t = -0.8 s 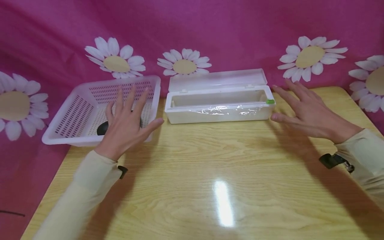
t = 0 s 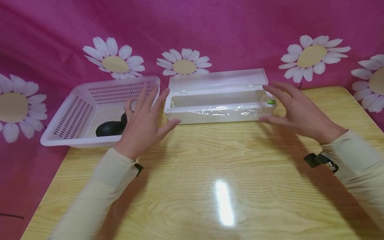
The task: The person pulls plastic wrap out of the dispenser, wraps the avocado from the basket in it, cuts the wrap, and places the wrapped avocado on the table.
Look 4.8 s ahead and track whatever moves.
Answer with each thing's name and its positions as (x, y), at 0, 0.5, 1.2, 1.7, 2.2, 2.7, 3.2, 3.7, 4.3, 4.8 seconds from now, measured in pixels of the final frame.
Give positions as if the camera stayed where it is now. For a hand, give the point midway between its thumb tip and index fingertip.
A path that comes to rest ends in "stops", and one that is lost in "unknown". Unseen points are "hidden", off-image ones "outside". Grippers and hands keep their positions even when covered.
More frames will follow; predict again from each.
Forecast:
left hand: (177, 106) (188, 110) (196, 111) (192, 106) (192, 110) stops
right hand: (261, 105) (254, 106) (245, 112) (244, 114) (245, 116) (250, 114) stops

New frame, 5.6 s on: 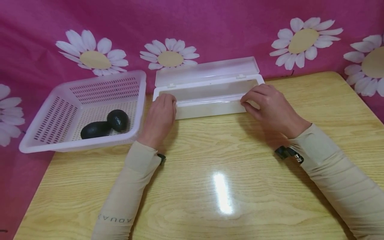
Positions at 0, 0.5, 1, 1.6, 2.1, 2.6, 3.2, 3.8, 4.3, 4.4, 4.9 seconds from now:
clear plastic wrap sheet: (209, 103) (209, 102) (209, 100) (208, 100) (207, 100) (205, 100) (203, 96) stops
left hand: (177, 102) (176, 102) (174, 105) (170, 104) (167, 104) (166, 103) (164, 99) stops
right hand: (243, 105) (247, 101) (248, 99) (251, 97) (248, 100) (246, 97) (247, 91) stops

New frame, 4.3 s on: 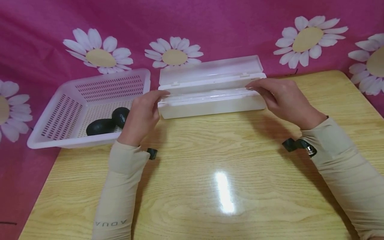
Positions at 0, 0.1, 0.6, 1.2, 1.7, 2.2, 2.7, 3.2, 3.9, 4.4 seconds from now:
left hand: (167, 99) (167, 99) (166, 98) (166, 96) (164, 95) (162, 94) (160, 94) (158, 93) (155, 93) (154, 91)
right hand: (252, 90) (253, 90) (253, 89) (254, 85) (257, 83) (259, 80) (262, 79) (264, 78) (268, 77) (272, 75)

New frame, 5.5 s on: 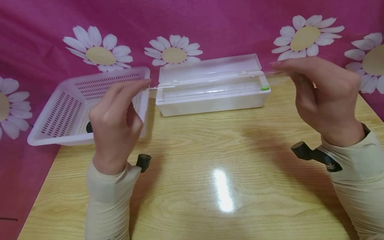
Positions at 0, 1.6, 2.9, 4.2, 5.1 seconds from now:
clear plastic wrap sheet: (211, 86) (217, 96) (217, 139) (217, 144) (217, 144)
left hand: (141, 88) (126, 115) (159, 180) (178, 194) (184, 199)

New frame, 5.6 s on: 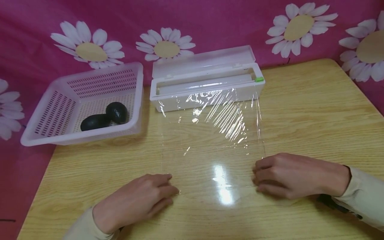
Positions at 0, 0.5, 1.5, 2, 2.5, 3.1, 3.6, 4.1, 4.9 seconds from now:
left hand: (178, 192) (180, 192) (181, 181) (179, 181) (179, 183) (179, 184) (175, 194) (183, 181) (152, 136)
right hand: (258, 187) (252, 175) (253, 169) (262, 178) (259, 179) (261, 181) (262, 182) (249, 164) (237, 142)

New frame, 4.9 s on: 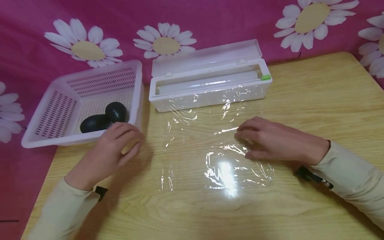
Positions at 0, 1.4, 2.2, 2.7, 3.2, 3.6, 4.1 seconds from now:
elongated dark avocado: (95, 123) (96, 123) (93, 117) (78, 108) (86, 105) (103, 108) (133, 116)
left hand: (149, 140) (109, 119) (106, 118) (95, 110) (101, 107) (117, 109) (145, 116)

